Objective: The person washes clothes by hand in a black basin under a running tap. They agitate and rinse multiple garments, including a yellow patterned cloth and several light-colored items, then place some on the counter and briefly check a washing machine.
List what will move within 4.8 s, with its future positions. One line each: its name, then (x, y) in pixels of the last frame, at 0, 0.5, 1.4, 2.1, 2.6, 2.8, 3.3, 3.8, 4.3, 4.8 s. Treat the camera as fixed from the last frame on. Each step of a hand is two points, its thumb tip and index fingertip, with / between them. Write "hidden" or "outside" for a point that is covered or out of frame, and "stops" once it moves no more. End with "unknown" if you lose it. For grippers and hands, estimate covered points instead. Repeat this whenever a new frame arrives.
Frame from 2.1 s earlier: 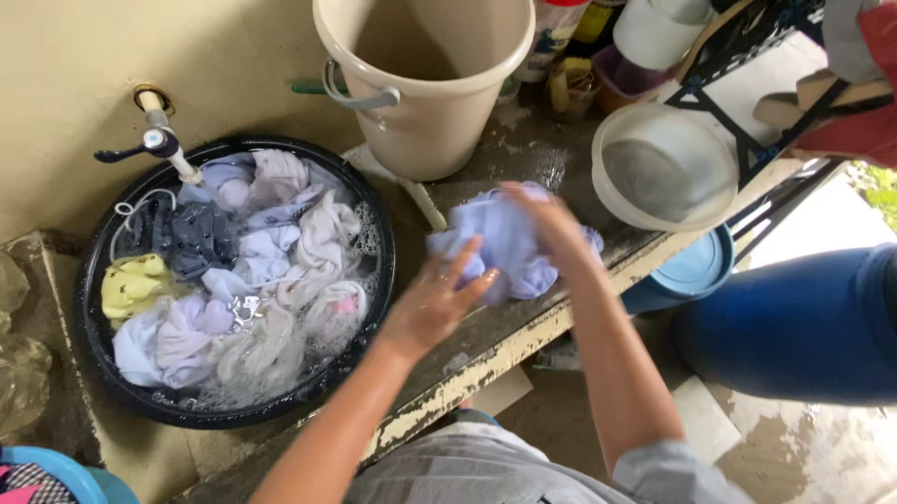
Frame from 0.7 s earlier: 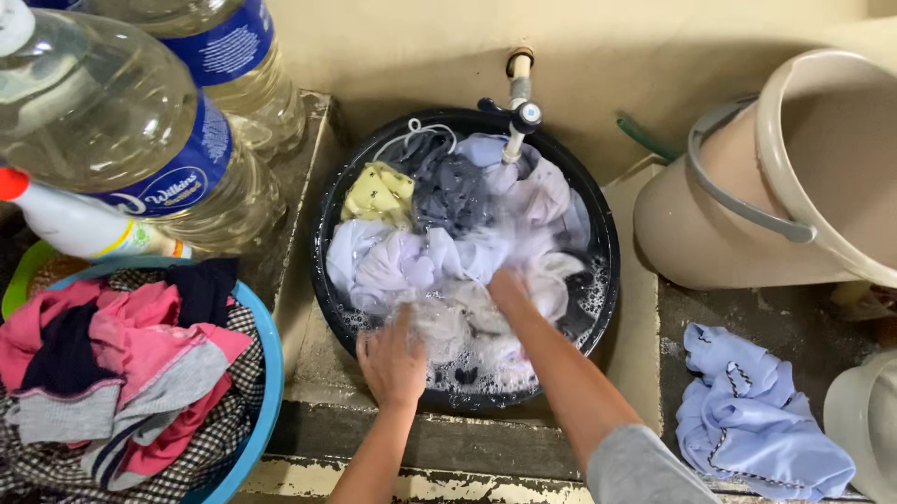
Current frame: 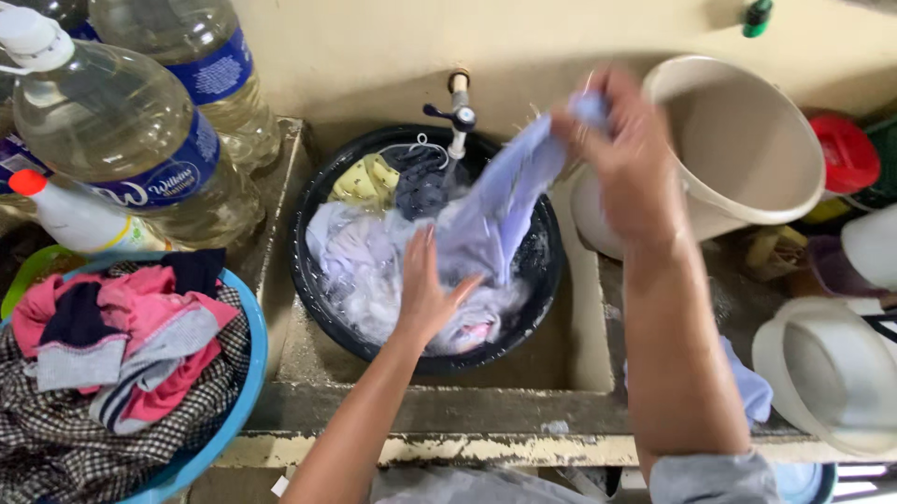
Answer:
light blue shirt: (507, 196) (532, 250) (412, 283) (472, 228) (531, 271) (511, 218) (490, 278) (476, 263) (532, 260) (453, 287)
left hand: (477, 281)/(429, 228) (446, 232)/(452, 202) (422, 342)/(416, 304) (445, 275)/(426, 241) (456, 231)/(444, 209) (490, 206)/(501, 196) (436, 293)/(455, 277) (445, 242)/(433, 228) (543, 312)/(559, 293) (516, 333)/(515, 323)
right hand: (555, 122)/(569, 118) (681, 143)/(701, 125) (425, 327)/(427, 314) (520, 194)/(516, 191) (636, 248)/(641, 226) (509, 288)/(545, 224) (532, 248)/(512, 235) (525, 286)/(481, 258) (470, 252)/(445, 248) (421, 278)/(438, 278)

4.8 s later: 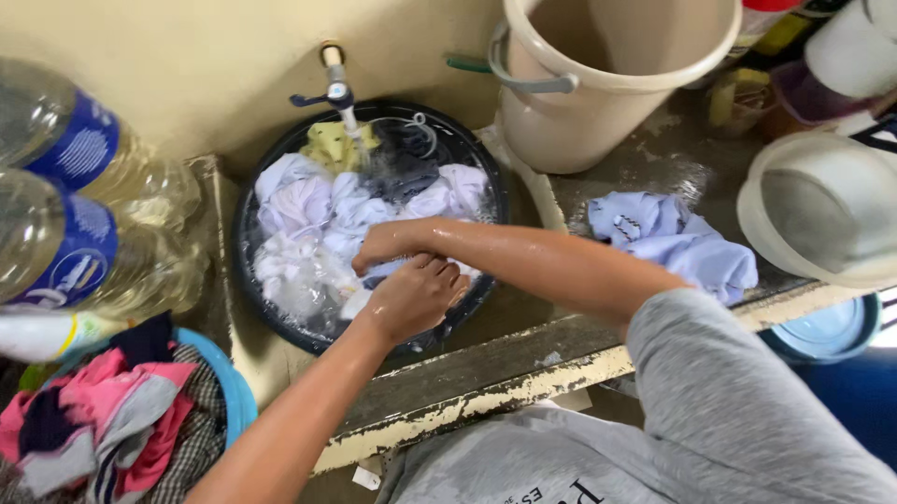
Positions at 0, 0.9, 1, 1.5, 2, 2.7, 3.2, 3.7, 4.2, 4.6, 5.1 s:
light blue shirt: (392, 269) (665, 251) stops
small pale lavender garment: hidden hidden hidden hidden hidden hidden hidden hidden (428, 204) (389, 211) (408, 220)
left hand: (455, 295)/(452, 285) (567, 310)/(568, 288) (526, 303)/(524, 282) (398, 324)/(385, 301) (362, 318)/(356, 304) (351, 311)/(345, 305) (344, 309)/(336, 299) (353, 314)/(346, 302) (350, 307)/(321, 285) (355, 309)/(332, 287) (350, 309)/(326, 281)
right hand: (362, 271)/(384, 262) (653, 248)/(672, 223) (657, 245)/(677, 218) (454, 233)/(441, 220) (315, 229)/(300, 202) (392, 226)/(384, 195) (427, 188)/(431, 170) (372, 288)/(364, 268) (447, 224)/(455, 202) (381, 189)/(382, 189) (434, 261)/(435, 257)

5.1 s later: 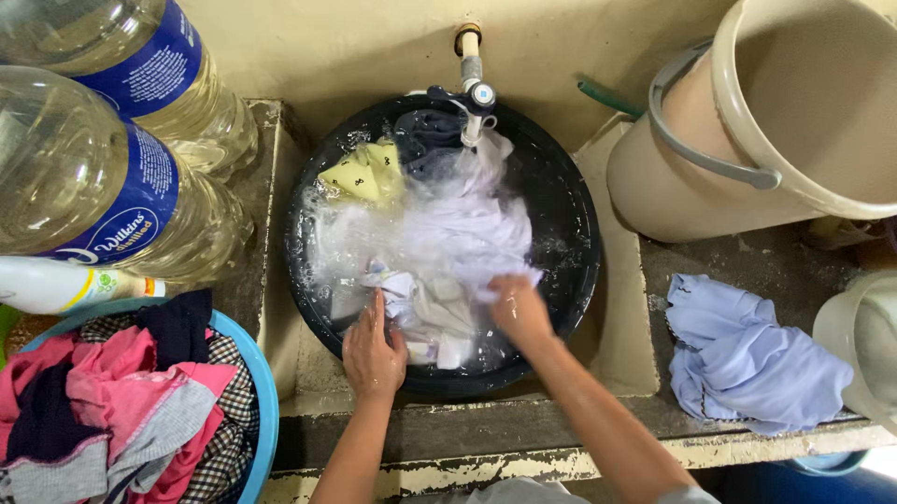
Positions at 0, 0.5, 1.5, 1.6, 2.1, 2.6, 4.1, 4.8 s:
small pale lavender garment: (476, 245) (472, 250) (482, 308) (489, 299) (607, 293) (454, 319) (509, 309) (607, 339)
left hand: (394, 330)/(376, 292) (425, 314)/(406, 282) (494, 334)/(477, 291) (514, 321)/(502, 293) (476, 324)/(483, 289) (447, 341)/(449, 326) (463, 284)/(491, 284) (596, 328)/(624, 304)
right hand: (496, 299)/(497, 294) (476, 314)/(484, 303) (485, 313)/(464, 290) (507, 301)/(485, 275) (831, 192)/(809, 199) (499, 322)/(504, 322) (518, 338)/(518, 294) (587, 275)/(545, 251)

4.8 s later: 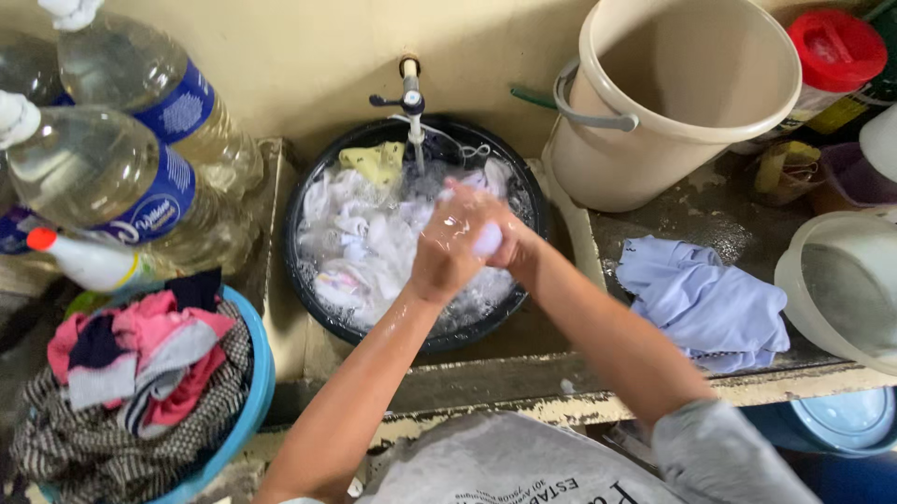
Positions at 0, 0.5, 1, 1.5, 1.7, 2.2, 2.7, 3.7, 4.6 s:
small pale lavender garment: (485, 238) (494, 258) (583, 222) (716, 265) stops
white tank top: hidden hidden hidden hidden hidden (424, 256) (468, 194) (442, 245) (432, 178)
left hand: (486, 239)/(490, 207) (506, 274)/(486, 254) (487, 303)/(492, 286) (431, 288)/(432, 262) (411, 299)/(404, 264) (419, 286)/(420, 277) (458, 243)/(457, 227) (366, 265)/(364, 263) (291, 194)/(288, 197)
right hand: (474, 199)/(446, 190) (404, 238)/(425, 245) (607, 198)/(591, 195) (644, 267)/(656, 244) (558, 239)/(552, 228) (459, 274)/(448, 260) (492, 126)/(487, 120) (525, 216)/(519, 204) (612, 74)/(605, 68)

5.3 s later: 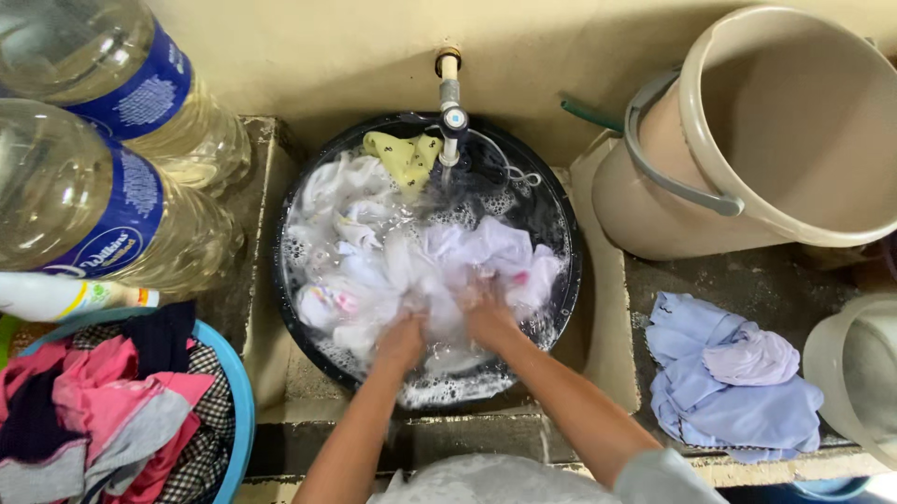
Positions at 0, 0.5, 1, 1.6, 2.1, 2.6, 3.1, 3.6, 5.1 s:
white tank top: (442, 287) (445, 293) (452, 203) (435, 306) (489, 299) (484, 311) (481, 339) (449, 312) (764, 371)
left hand: (416, 329)/(422, 314) (398, 276)/(393, 264) (372, 212)/(388, 173) (429, 289)/(424, 258) (448, 298)/(449, 271) (470, 284)/(460, 256) (510, 348)/(529, 342) (487, 316)/(513, 300) (446, 332)/(441, 295)
right hand: (458, 335)/(458, 304) (501, 292)/(505, 282) (485, 262)/(483, 240) (464, 322)/(455, 281) (552, 282)/(506, 268) (518, 281)/(497, 268) (419, 313)/(436, 311) (416, 255)/(415, 251) (458, 254)/(452, 221)

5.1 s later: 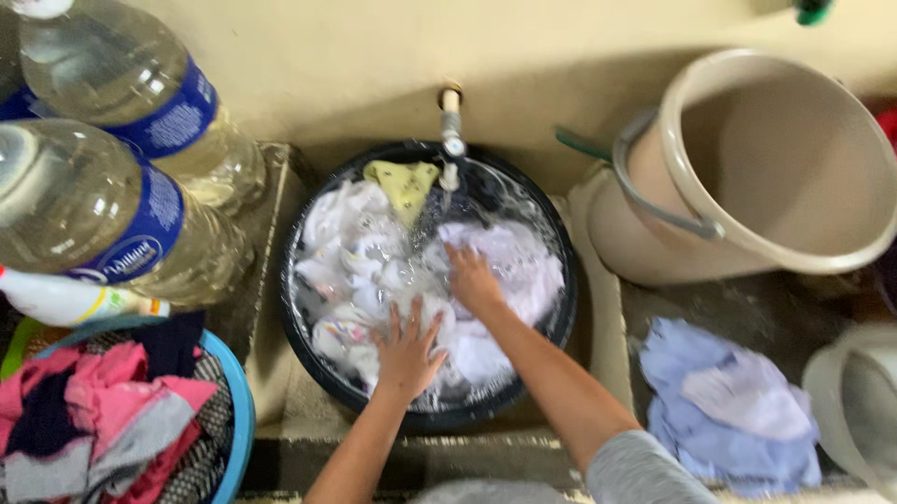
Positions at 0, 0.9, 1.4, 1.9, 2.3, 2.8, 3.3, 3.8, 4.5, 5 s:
pale lavender tank top: (498, 266) (546, 234) (512, 247) (442, 290) (444, 290) (427, 278) (471, 300) (511, 318) (476, 333) (449, 299)
left hand: (441, 353)/(437, 317) (448, 286)/(458, 262) (376, 271)/(374, 252) (393, 294)/(392, 277) (431, 293)/(424, 283) (334, 254)/(371, 248) (430, 287)/(437, 268) (503, 341)/(505, 318) (513, 340)/(521, 328) (489, 351)/(509, 336)
right hand: (456, 278)/(451, 246) (670, 197)/(660, 177) (701, 169)/(719, 179) (495, 280)/(495, 281) (453, 307)/(449, 299) (481, 295)/(480, 248) (509, 312)/(489, 254) (547, 287)/(483, 276) (412, 332)/(455, 330) (405, 318)/(419, 319)

